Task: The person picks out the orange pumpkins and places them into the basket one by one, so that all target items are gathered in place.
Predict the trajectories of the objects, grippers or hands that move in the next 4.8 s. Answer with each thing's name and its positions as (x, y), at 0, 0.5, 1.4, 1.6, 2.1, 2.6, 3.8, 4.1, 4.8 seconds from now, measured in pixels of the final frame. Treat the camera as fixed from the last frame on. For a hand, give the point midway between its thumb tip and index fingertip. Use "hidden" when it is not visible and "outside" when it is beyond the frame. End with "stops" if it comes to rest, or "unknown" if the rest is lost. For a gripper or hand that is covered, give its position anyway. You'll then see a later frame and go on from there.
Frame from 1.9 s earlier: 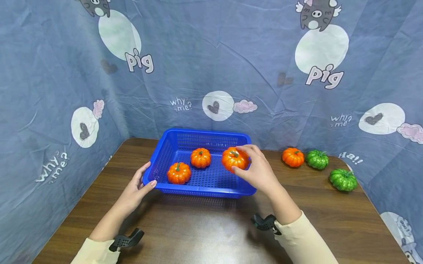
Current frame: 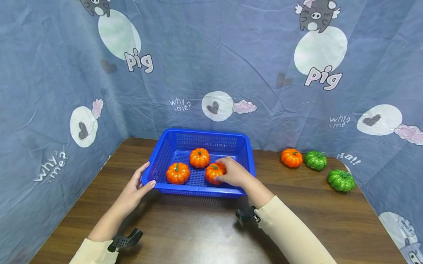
right hand: (209, 171) (210, 173) (211, 167) (212, 165) (218, 162) (227, 159) (265, 154) (272, 155) (285, 158)

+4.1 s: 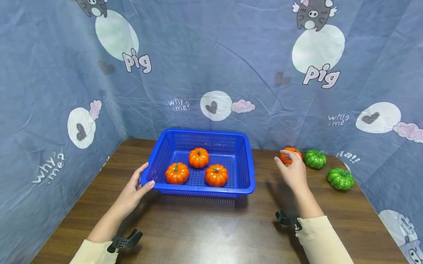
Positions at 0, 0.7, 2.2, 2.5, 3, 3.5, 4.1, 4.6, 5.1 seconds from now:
orange pumpkin: (291, 156) (290, 157) (291, 157) (290, 157) (290, 158) (289, 157) (288, 154) (286, 152) (280, 150)
right hand: (271, 154) (284, 157) (286, 154) (286, 154) (286, 155) (285, 154) (284, 151) (282, 149) (276, 147)

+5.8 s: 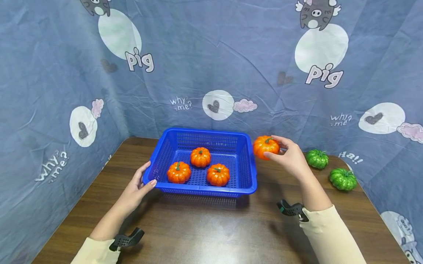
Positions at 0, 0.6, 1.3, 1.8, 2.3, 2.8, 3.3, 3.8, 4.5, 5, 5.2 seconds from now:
orange pumpkin: (266, 147) (249, 146) (234, 147) (229, 150) (225, 151) (222, 154) (221, 155) stops
right hand: (261, 144) (244, 142) (229, 143) (222, 145) (218, 146) (215, 149) (215, 151) (214, 154) (216, 154) (217, 150) (220, 148)

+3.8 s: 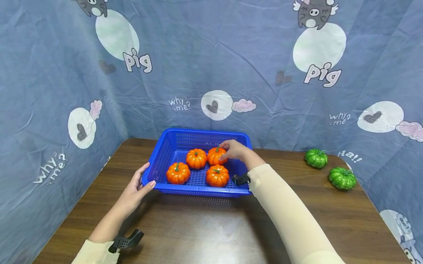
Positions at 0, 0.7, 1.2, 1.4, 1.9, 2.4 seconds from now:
right hand: (213, 154) (215, 154) (216, 150) (219, 149) (225, 149) (235, 151)

